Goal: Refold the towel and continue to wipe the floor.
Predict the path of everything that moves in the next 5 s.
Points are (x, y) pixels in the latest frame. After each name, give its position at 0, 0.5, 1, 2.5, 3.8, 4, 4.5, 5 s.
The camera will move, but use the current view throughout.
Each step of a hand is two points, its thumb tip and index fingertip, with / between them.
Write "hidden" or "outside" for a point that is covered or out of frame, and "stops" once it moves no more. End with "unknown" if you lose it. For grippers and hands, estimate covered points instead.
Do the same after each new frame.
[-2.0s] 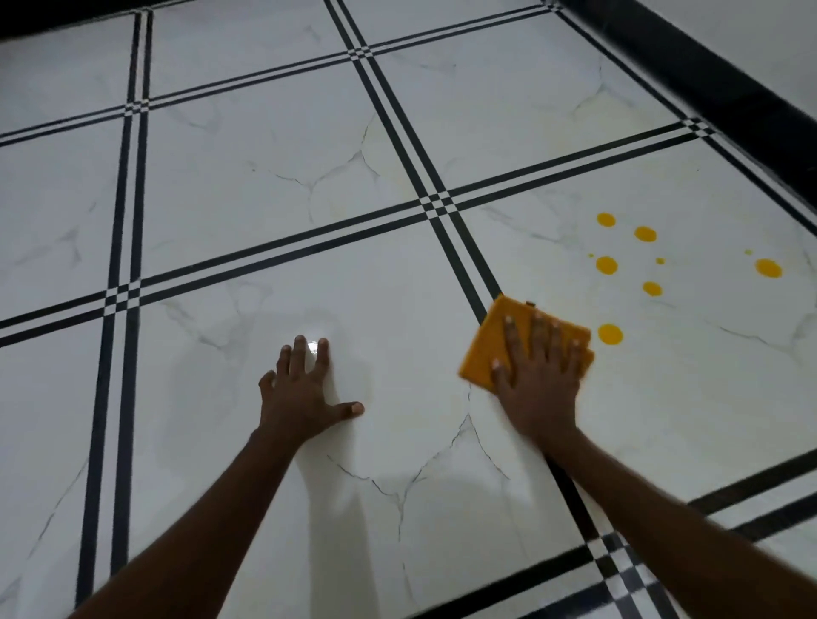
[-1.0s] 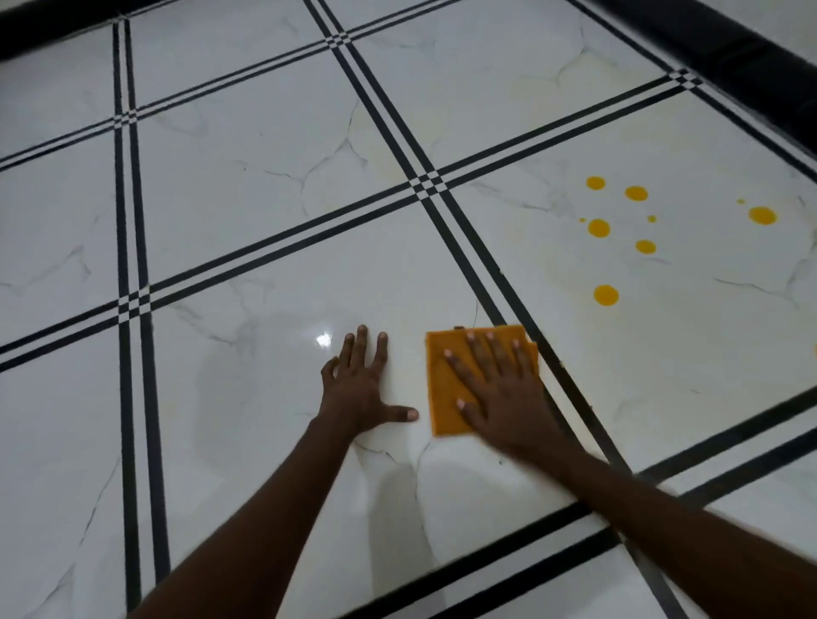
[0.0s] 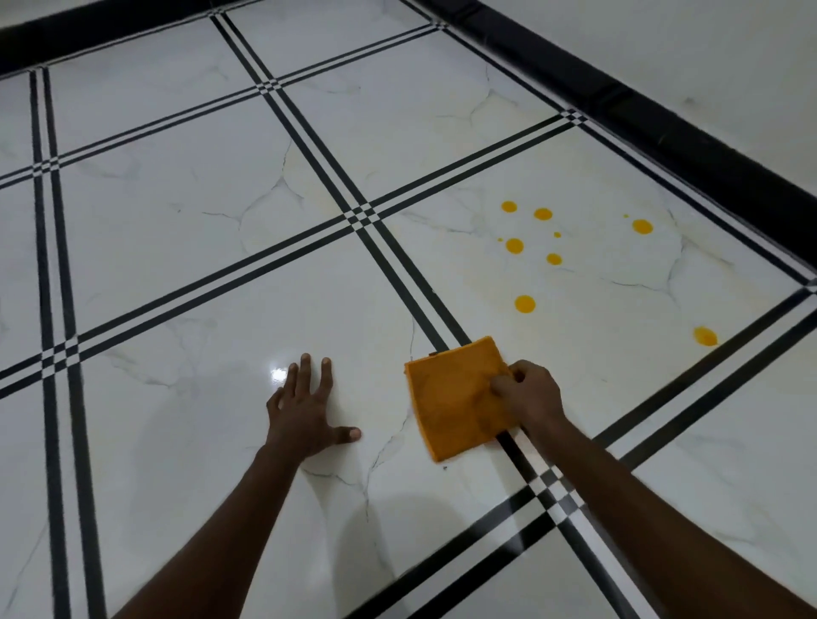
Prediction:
orange towel: (460, 397) (543, 362) (565, 395) (585, 297) (733, 343) outside (695, 330) (632, 294)
left hand: (362, 429)/(324, 355) (394, 390)/(371, 322) (428, 422)/(407, 326) (433, 342)/(430, 274) (588, 370)/(590, 290) (578, 370)/(591, 288) (541, 358)/(543, 274) (508, 329)/(486, 247)
right hand: (494, 380)/(500, 386) (516, 347)/(520, 341) (532, 397)/(557, 358) (553, 294)/(575, 275) (704, 328)/(741, 327) (775, 361)/outside (661, 323)/(685, 315) (592, 297)/(614, 279)

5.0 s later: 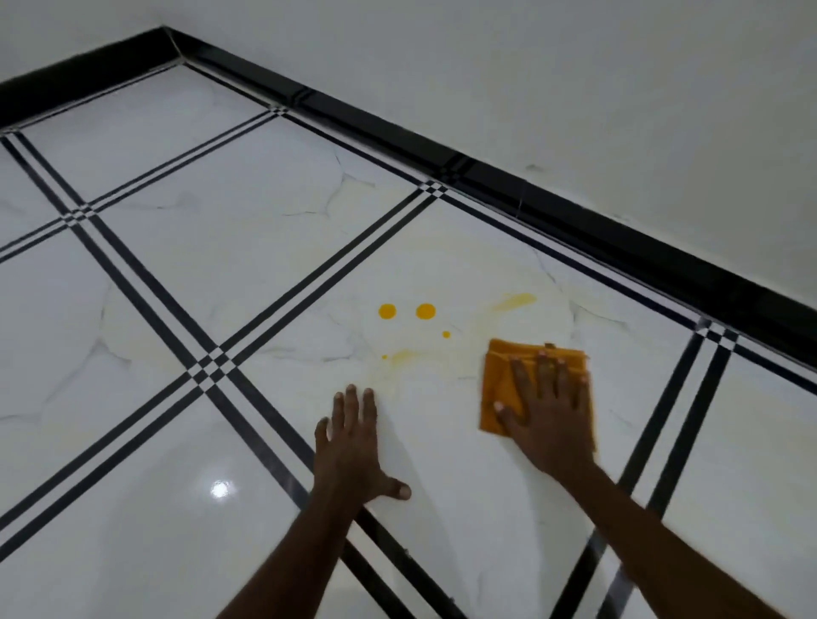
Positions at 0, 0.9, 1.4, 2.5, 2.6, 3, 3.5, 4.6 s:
orange towel: (536, 391) (398, 308) (424, 293) (338, 381) (346, 435) (333, 414) (392, 399) (252, 393)
left hand: (410, 485)/(361, 383) (382, 468)/(337, 375) (384, 471)/(336, 376) (260, 533)/(202, 447) (248, 549)/(190, 462) (249, 563)/(190, 480) (277, 568)/(212, 478) (226, 598)/(146, 512)
right hand: (495, 408)/(514, 371) (365, 324)/(385, 293) (386, 301)/(415, 279) (299, 409)/(320, 362) (309, 470)/(321, 415) (294, 443)/(315, 391) (351, 425)/(374, 382) (211, 428)/(234, 376)

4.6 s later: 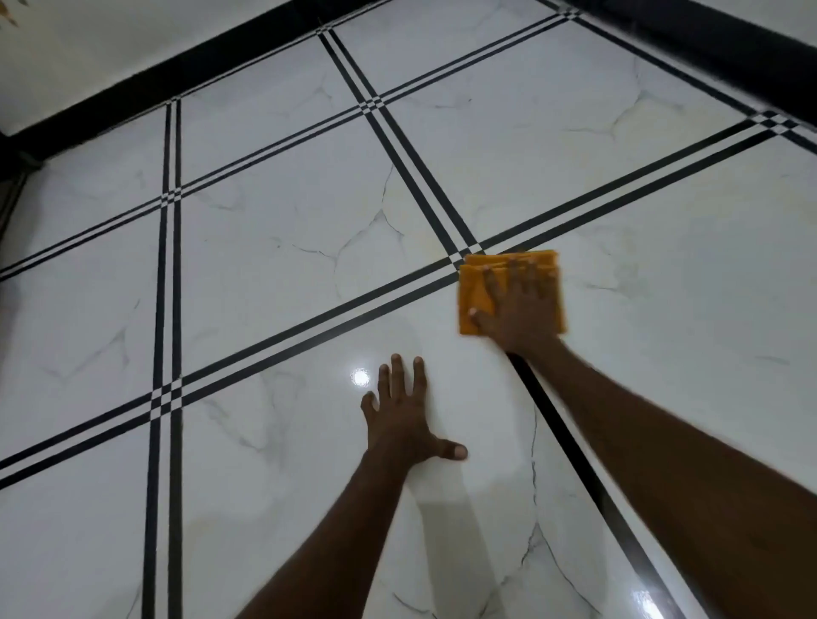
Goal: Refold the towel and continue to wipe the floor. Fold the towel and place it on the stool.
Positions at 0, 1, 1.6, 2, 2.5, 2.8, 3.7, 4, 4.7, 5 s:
orange towel: (512, 294) (712, 359) (697, 384) (687, 246) hidden hidden hidden hidden hidden hidden
left hand: (465, 451)/(414, 356) (528, 482)/(479, 377) (508, 416)/(478, 374) (599, 288)/(570, 300) unknown
right hand: (474, 310)/(494, 273) (648, 360)/(683, 332) (594, 371)/(636, 355) (710, 233)/(725, 230) unknown

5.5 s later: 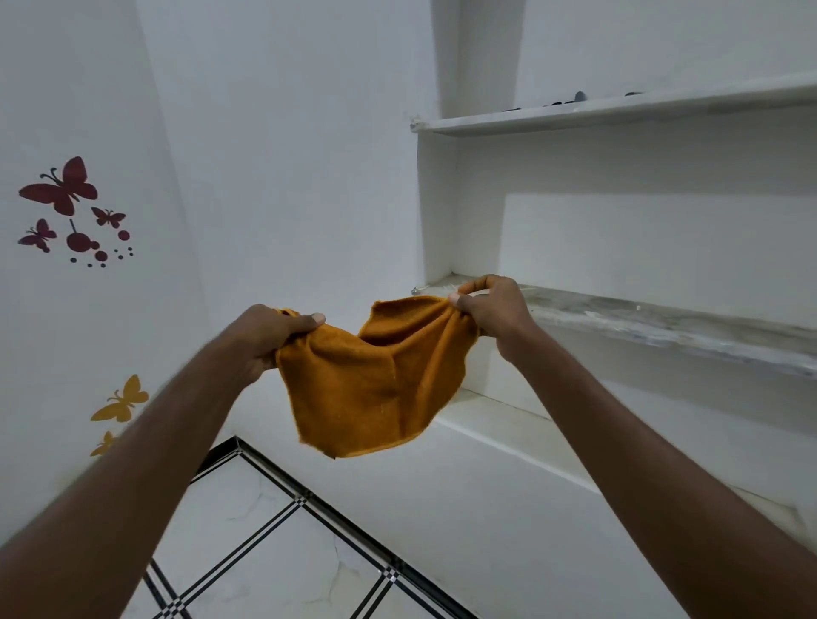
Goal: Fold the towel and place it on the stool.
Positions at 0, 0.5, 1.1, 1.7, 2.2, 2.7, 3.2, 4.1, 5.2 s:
orange towel: (379, 379) (389, 353) (391, 359) (403, 336) (409, 348) (409, 440) (468, 419) outside hidden
left hand: (325, 321)/(302, 328) (289, 308)/(265, 294) (293, 297)/(291, 284) (289, 278)/(285, 275) (280, 280)/(283, 308) (432, 347)/(414, 380) (443, 363)/(447, 357) outside unknown
right hand: (450, 294)/(459, 293) (482, 277)/(487, 279) (491, 318)/(491, 316) (502, 276)/(510, 272) (508, 271)/(512, 287) (443, 336)/(421, 374) (508, 395)/(453, 427) outside unknown

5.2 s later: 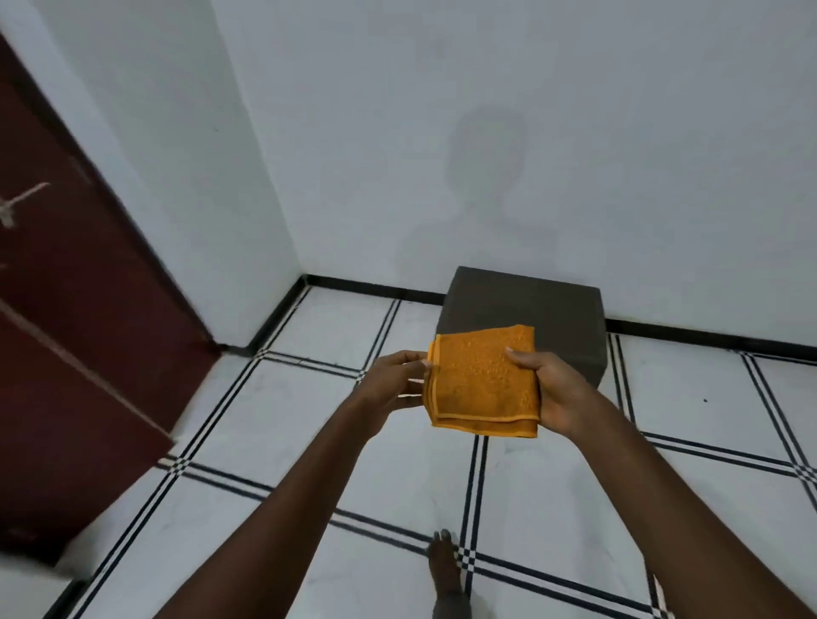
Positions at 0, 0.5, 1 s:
orange towel: (483, 380) (515, 305) (496, 304)
left hand: (427, 362)/(433, 364) (464, 293)/(465, 296) (463, 301)/(464, 302)
right hand: (501, 354)/(505, 354) (523, 284)/(530, 298) (501, 296)/(507, 304)

